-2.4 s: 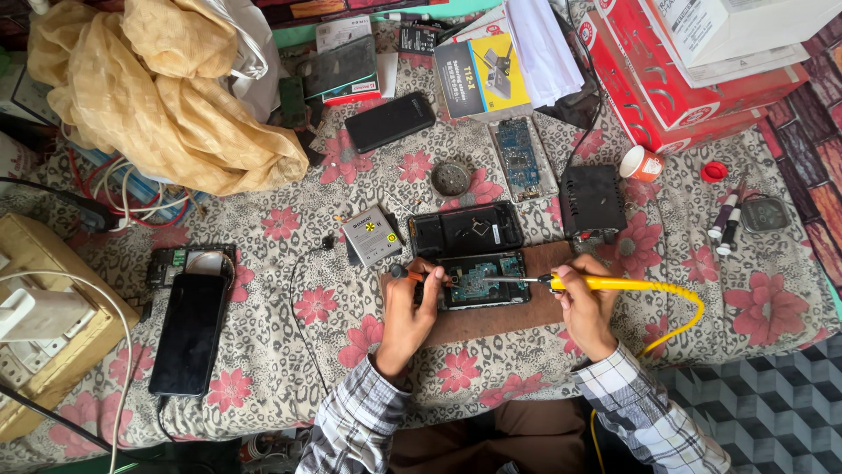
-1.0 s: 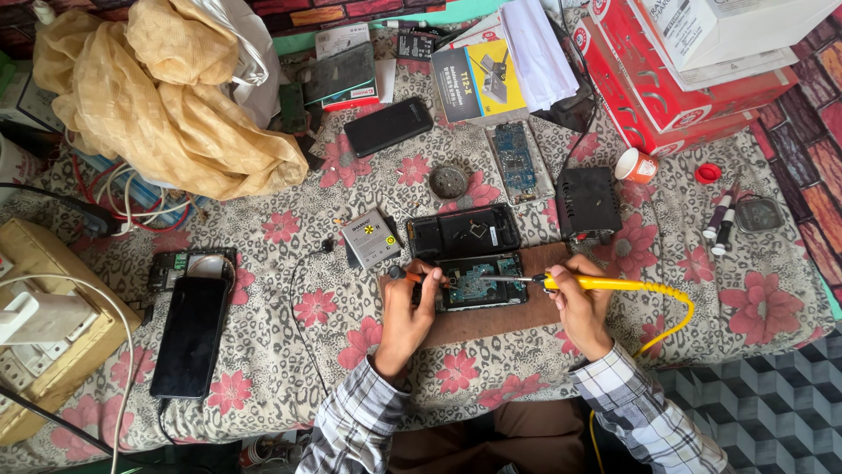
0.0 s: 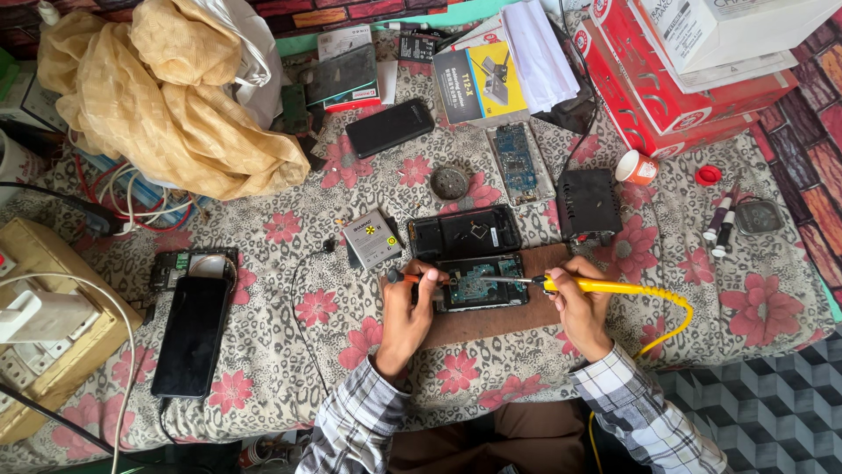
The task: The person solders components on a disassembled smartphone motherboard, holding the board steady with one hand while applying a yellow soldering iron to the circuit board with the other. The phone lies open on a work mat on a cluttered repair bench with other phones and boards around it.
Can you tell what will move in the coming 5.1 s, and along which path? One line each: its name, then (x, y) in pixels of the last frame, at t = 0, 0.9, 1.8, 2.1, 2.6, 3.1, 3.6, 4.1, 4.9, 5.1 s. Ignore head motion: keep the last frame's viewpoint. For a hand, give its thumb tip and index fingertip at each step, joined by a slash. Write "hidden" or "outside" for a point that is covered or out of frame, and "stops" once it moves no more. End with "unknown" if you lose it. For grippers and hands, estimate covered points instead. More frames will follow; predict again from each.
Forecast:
yellow soldering iron: (570, 284) (570, 284) (565, 284) (571, 285) (576, 290) (576, 290) (567, 289) (555, 294) stops
right hand: (557, 271)/(555, 280) (557, 270)/(556, 281) (553, 273)/(551, 281) (559, 272)/(558, 281) (564, 275)/(565, 286) (563, 277)/(566, 287) (555, 279)/(557, 290) (539, 286)/(535, 291) stops

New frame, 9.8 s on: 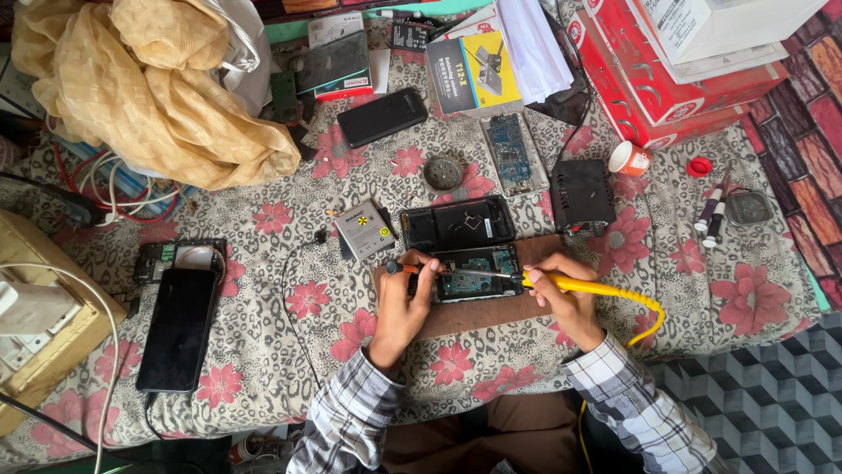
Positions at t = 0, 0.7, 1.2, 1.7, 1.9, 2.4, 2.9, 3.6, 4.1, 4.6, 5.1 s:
yellow soldering iron: (551, 282) (548, 281) (547, 282) (548, 282) (549, 282) (547, 282) (556, 274) (563, 254) (565, 252) (552, 254) (554, 261)
left hand: (434, 261)/(437, 268) (432, 259)/(435, 265) (405, 257)/(434, 266) (423, 263)/(437, 267) (419, 257)/(434, 265) (426, 257)/(434, 272) stops
right hand: (534, 272)/(531, 276) (532, 272)/(528, 275) (530, 272)/(527, 275) (532, 272)/(527, 275) (531, 272)/(528, 276) (530, 272)/(527, 275) (539, 265)/(534, 269) (549, 257)/(551, 240) (556, 248)/(561, 248) (566, 247)/(553, 245) (569, 249)/(577, 264)

